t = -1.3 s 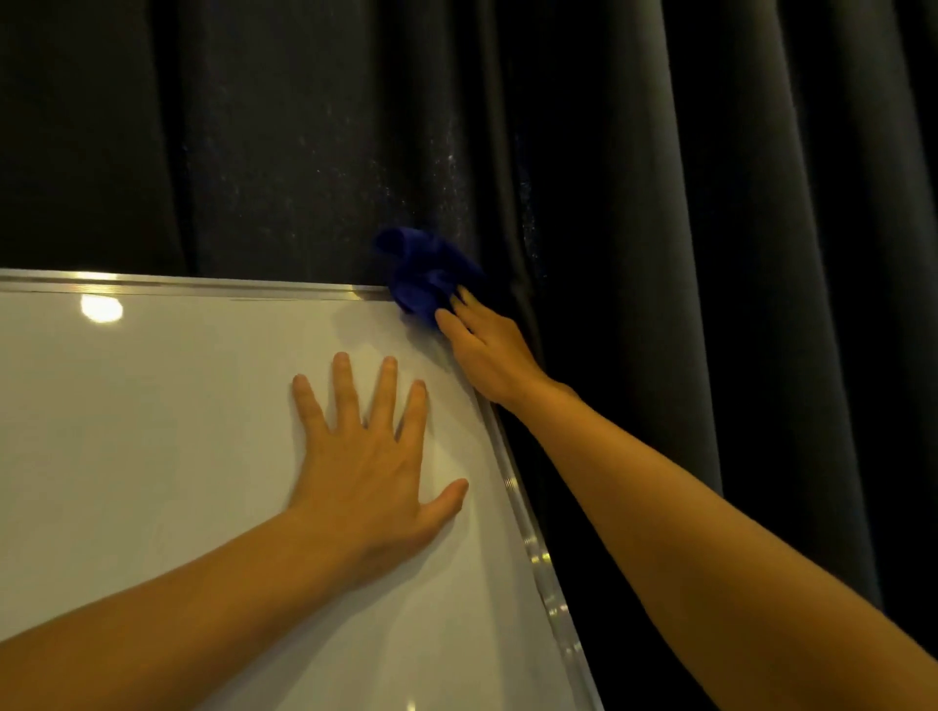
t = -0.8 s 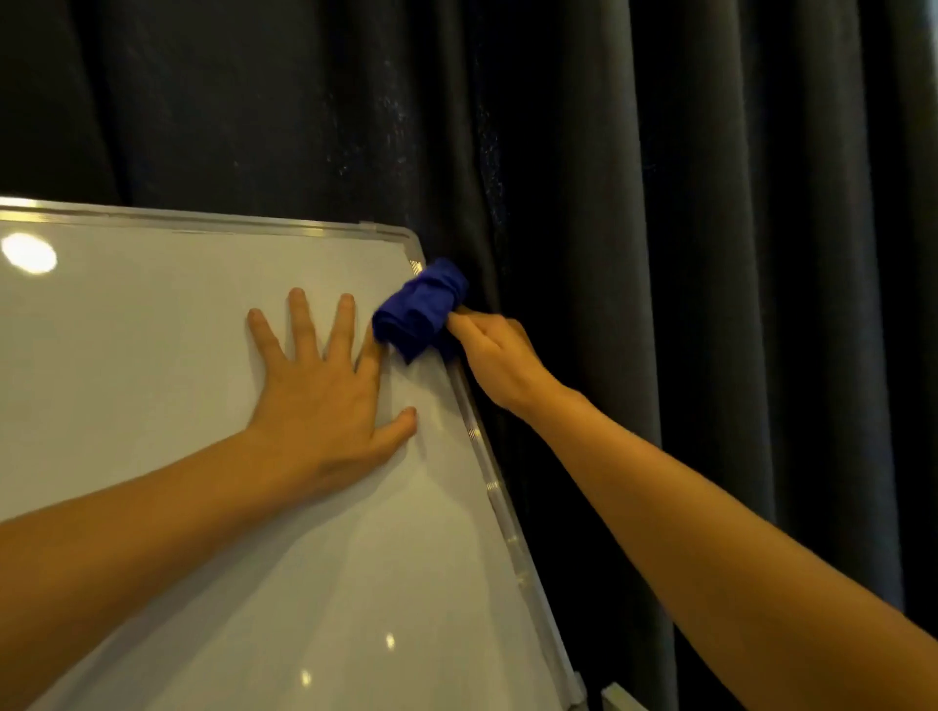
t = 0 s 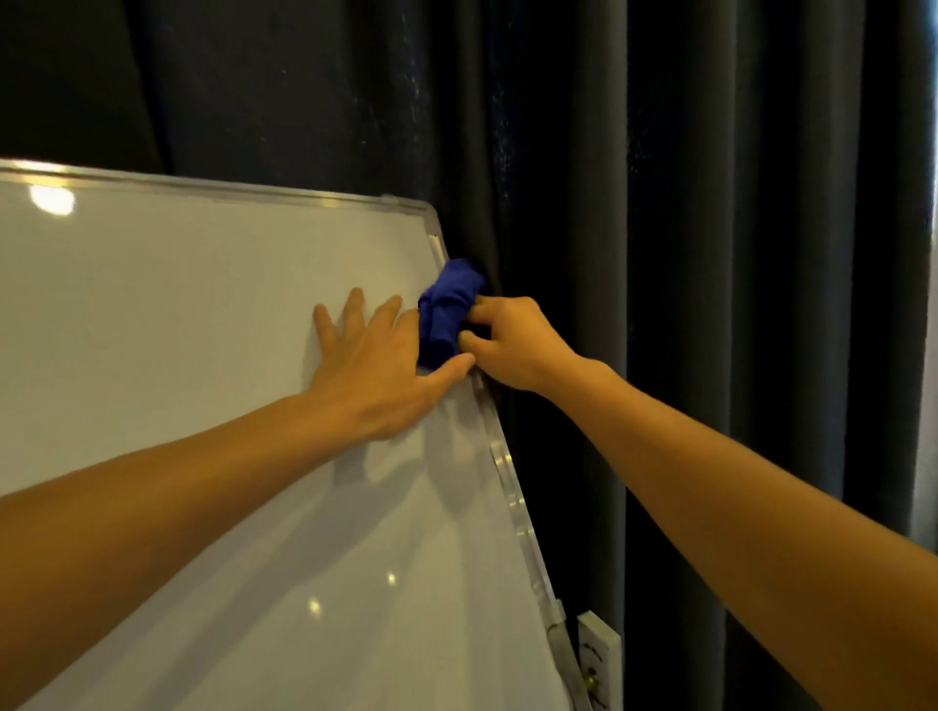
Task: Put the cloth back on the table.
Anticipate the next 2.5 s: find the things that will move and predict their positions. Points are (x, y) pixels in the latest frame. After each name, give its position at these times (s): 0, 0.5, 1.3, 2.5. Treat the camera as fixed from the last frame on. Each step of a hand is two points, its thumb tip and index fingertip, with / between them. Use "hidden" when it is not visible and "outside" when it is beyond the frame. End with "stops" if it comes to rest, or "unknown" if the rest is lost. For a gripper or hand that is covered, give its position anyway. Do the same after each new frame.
blue cloth: (447, 309) (304, 362) outside outside
left hand: (472, 352)/(422, 316) (263, 315)/(310, 317) outside outside
right hand: (461, 333)/(461, 336) (370, 313)/(359, 324) outside outside

